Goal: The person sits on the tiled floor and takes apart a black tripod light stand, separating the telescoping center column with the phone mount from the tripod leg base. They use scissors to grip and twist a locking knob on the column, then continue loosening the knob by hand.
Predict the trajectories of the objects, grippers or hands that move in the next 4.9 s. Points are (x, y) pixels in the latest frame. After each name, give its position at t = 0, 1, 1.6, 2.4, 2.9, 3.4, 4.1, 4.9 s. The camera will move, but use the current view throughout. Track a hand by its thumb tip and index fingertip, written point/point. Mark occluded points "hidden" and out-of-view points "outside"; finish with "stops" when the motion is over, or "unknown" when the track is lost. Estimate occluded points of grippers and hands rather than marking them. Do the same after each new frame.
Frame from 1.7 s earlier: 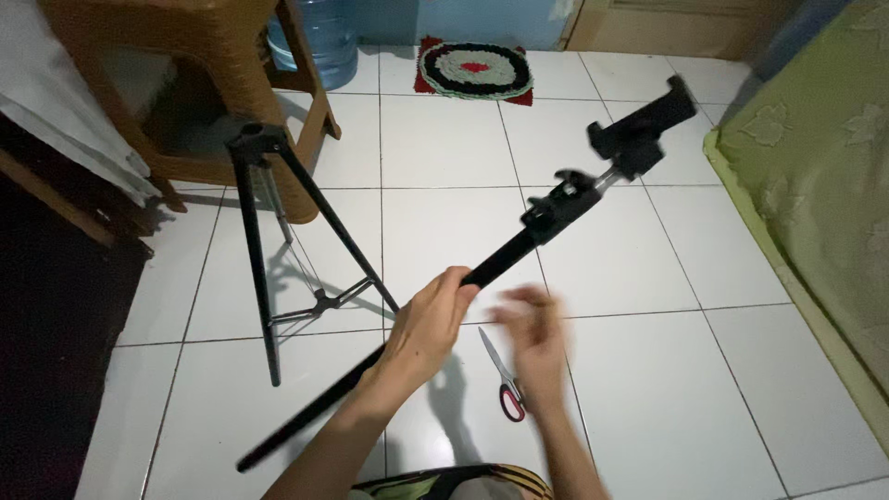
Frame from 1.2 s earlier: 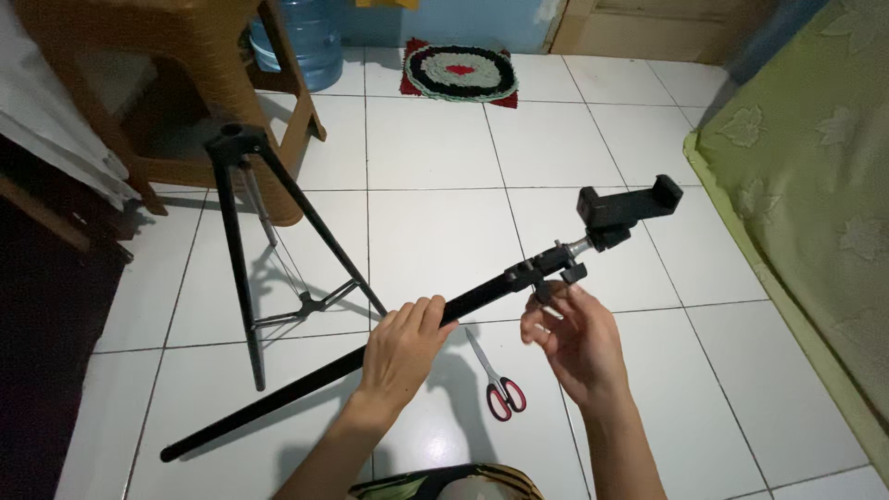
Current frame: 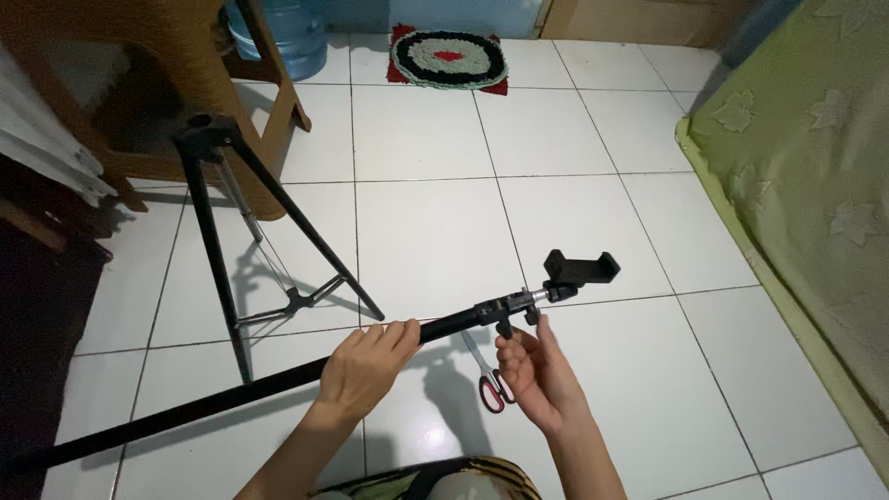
black telescoping column with phone mount: (424, 332) (428, 347) (445, 340) (428, 340) (430, 339) (454, 365) (410, 403) (487, 392)
left hand: (408, 343)/(406, 323) (409, 365)/(414, 339) (412, 354)/(446, 318) (396, 358)/(423, 322) (396, 356)/(421, 320) (412, 385)/(440, 352) (309, 442)/(345, 401) (390, 420)/(420, 390)
right hand: (542, 319)/(507, 331) (502, 349)/(506, 346) (514, 341)/(525, 338) (496, 344)/(500, 343) (496, 351)/(503, 346) (561, 302)/(553, 309) (822, 304)/(821, 315) (693, 330)/(677, 353)

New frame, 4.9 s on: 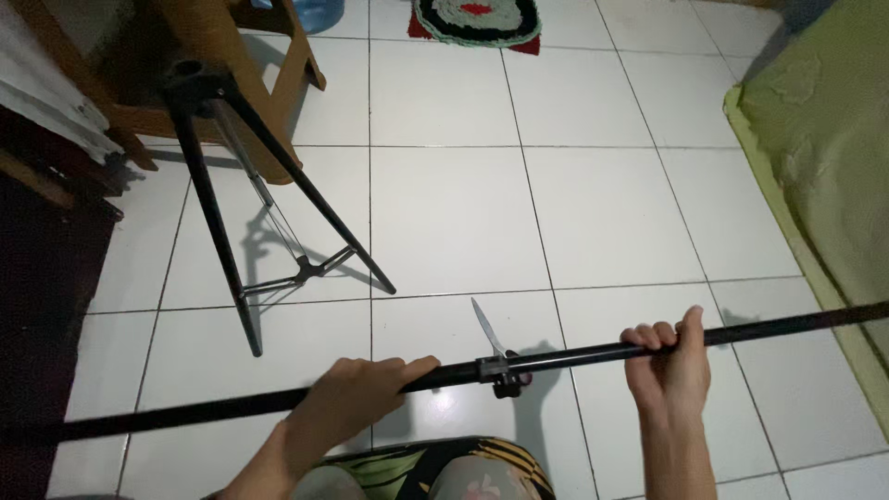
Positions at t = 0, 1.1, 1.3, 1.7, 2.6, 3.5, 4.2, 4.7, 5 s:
black telescoping column with phone mount: (492, 368) (528, 315) (537, 305) (589, 285) (458, 339) (436, 324) (444, 333) (433, 317) (425, 304)
scissors with red and black handles: (499, 349) (499, 349) (499, 349) (499, 349) (493, 352) (562, 386) (572, 411) (529, 403) (484, 367)
left hand: (393, 390)/(424, 362) (516, 343)/(520, 311) (514, 333)/(526, 298) (577, 313)/(565, 291) (460, 364)/(455, 324) (440, 352)/(434, 317) (448, 361)/(450, 336) (434, 347)/(425, 327) (417, 334)/(402, 307)
right hand: (711, 319)/(691, 341) (716, 252)/(688, 245) (663, 247)/(638, 248) (698, 217)/(683, 224) (484, 380)/(484, 360) (653, 408)/(660, 406) (670, 424)/(679, 424) (593, 474)/(587, 450) (616, 383)/(605, 394)

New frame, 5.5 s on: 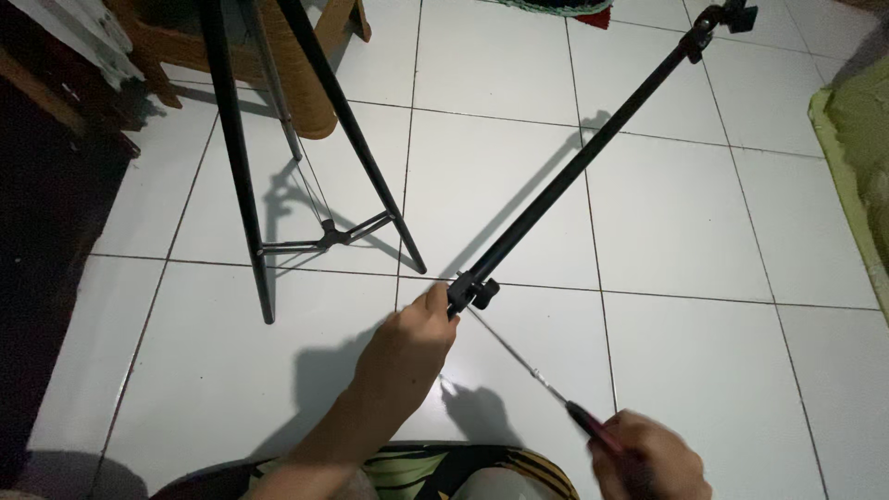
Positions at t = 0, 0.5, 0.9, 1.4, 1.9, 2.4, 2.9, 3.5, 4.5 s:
black telescoping column with phone mount: (465, 289) (470, 301) (470, 299) (472, 295) (470, 299) (471, 307) (468, 307) (472, 294) (467, 296)
scissors with red and black handles: (543, 382) (542, 391) (539, 397) (550, 378) (552, 369) (554, 377) (550, 368) (545, 366) (544, 355)
left hand: (452, 321)/(441, 294) (458, 344)/(454, 312) (446, 350)/(458, 316) (467, 368)/(462, 326) (449, 367)/(451, 335) (446, 355)/(450, 343) (440, 352)/(447, 333) (451, 335)/(455, 298) (450, 333)/(449, 299)
right hand: (590, 435)/(609, 434) (601, 414)/(606, 370) (591, 418)/(596, 404) (617, 375)/(609, 383) (576, 406)/(575, 419) (596, 416)/(603, 402) (606, 418)/(588, 383) (572, 423)/(584, 421) (574, 402)/(587, 398)

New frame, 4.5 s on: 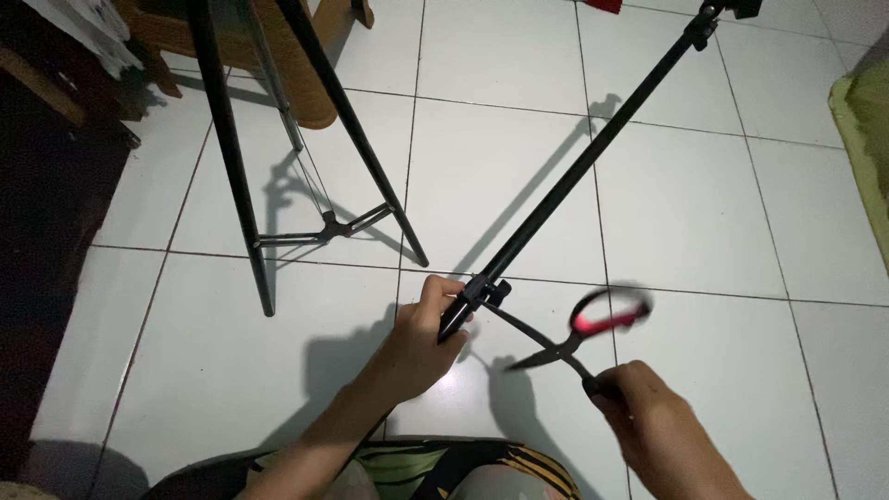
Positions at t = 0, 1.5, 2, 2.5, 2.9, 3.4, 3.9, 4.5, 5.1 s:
black telescoping column with phone mount: (478, 289) (462, 268) (474, 271) (476, 255) (467, 243) (464, 253) (466, 256) stops
scissors with red and black handles: (561, 351) (523, 338) (543, 326) (538, 314) (531, 302) (535, 311) (533, 319) (526, 330) (531, 323)
left hand: (460, 329)/(459, 292) (449, 307)/(441, 270) (462, 308)/(455, 278) (464, 292)/(461, 260) (457, 278)/(455, 246) (456, 289)/(452, 257) (454, 281)/(451, 261) (452, 281)/(445, 267) (453, 285)/(447, 270)
right hand: (593, 402)/(606, 398) (566, 370)/(574, 357) (578, 361)/(593, 359) (557, 356)/(572, 326) (558, 329)/(571, 321) (548, 356)/(561, 352) (531, 369)/(553, 336) (551, 362)/(548, 351) (544, 362)/(549, 358)

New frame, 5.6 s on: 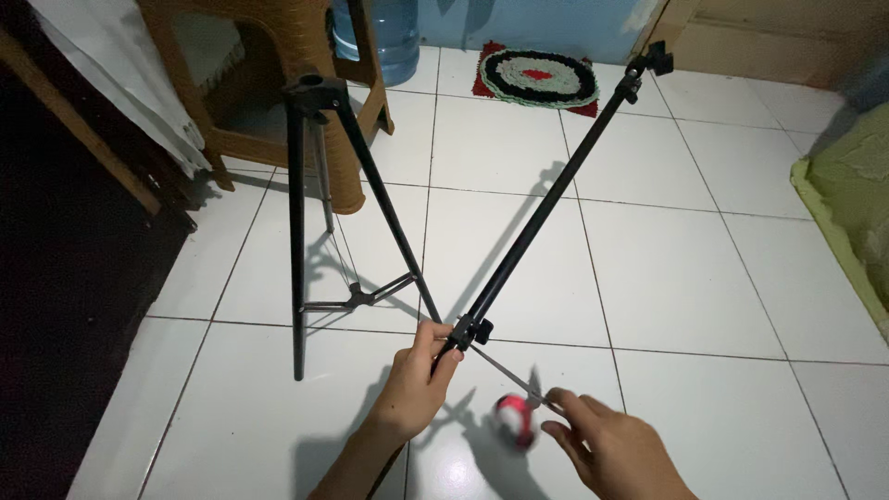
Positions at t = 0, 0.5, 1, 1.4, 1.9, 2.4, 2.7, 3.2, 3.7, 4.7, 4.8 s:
black telescoping column with phone mount: (465, 329) (466, 333) (478, 350) (483, 345) (489, 352) (481, 359) (505, 367) (535, 347) (529, 340) (541, 357) (545, 356)
scissors with red and black handles: (533, 397) (532, 403) (545, 423) (556, 433) (562, 425) (557, 427) (590, 461) (600, 423) (569, 415) (622, 420) (626, 422)
left hand: (454, 354)/(448, 342) (453, 360)/(447, 348) (467, 375)/(464, 365) (470, 373)/(469, 355) (479, 379)/(474, 364) (473, 388)/(469, 371) (501, 406)/(494, 380) (527, 382)/(523, 365) (519, 374)/(519, 361) (532, 388)/(527, 371) (536, 384)/(530, 368)
right hand: (553, 430)/(553, 402) (566, 427)/(568, 409) (586, 458)/(585, 449) (597, 476)/(603, 480) (603, 473)/(589, 453) (601, 481)/(593, 447) outside/(617, 478) (644, 489)/(621, 441) (631, 480)/(612, 438) (690, 458)/(683, 420) (678, 449)/(674, 435)

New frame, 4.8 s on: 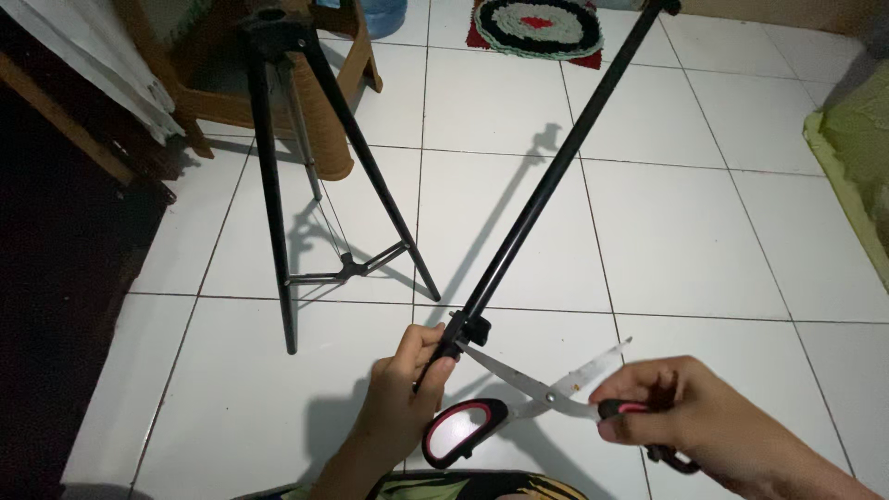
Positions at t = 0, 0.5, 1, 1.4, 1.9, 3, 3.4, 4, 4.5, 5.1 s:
black telescoping column with phone mount: (461, 326) (477, 320) (490, 309) (491, 328) (495, 319) (499, 316) (506, 317) (490, 336) (474, 309) (469, 296)
scissors with red and black handles: (550, 397) (565, 381) (570, 376) (573, 392) (572, 360) (582, 373) (585, 356) (555, 374) (529, 331) (520, 322)
left hand: (447, 359)/(445, 340) (466, 354)/(460, 337) (480, 348)/(473, 325) (484, 359)/(474, 330) (491, 351)/(480, 328) (490, 352)/(487, 337) (496, 349)/(494, 322) (484, 368)/(485, 349) (466, 337)/(466, 316) (463, 309)/(460, 299)
right hand: (603, 428)/(602, 411) (616, 416)/(608, 417) (603, 427)/(598, 396) (626, 442)/(608, 419) (611, 393)/(603, 352) (633, 399)/(618, 388) (623, 369)/(603, 355) (587, 405)/(579, 402) (554, 350)/(538, 334) (556, 337)/(549, 326)

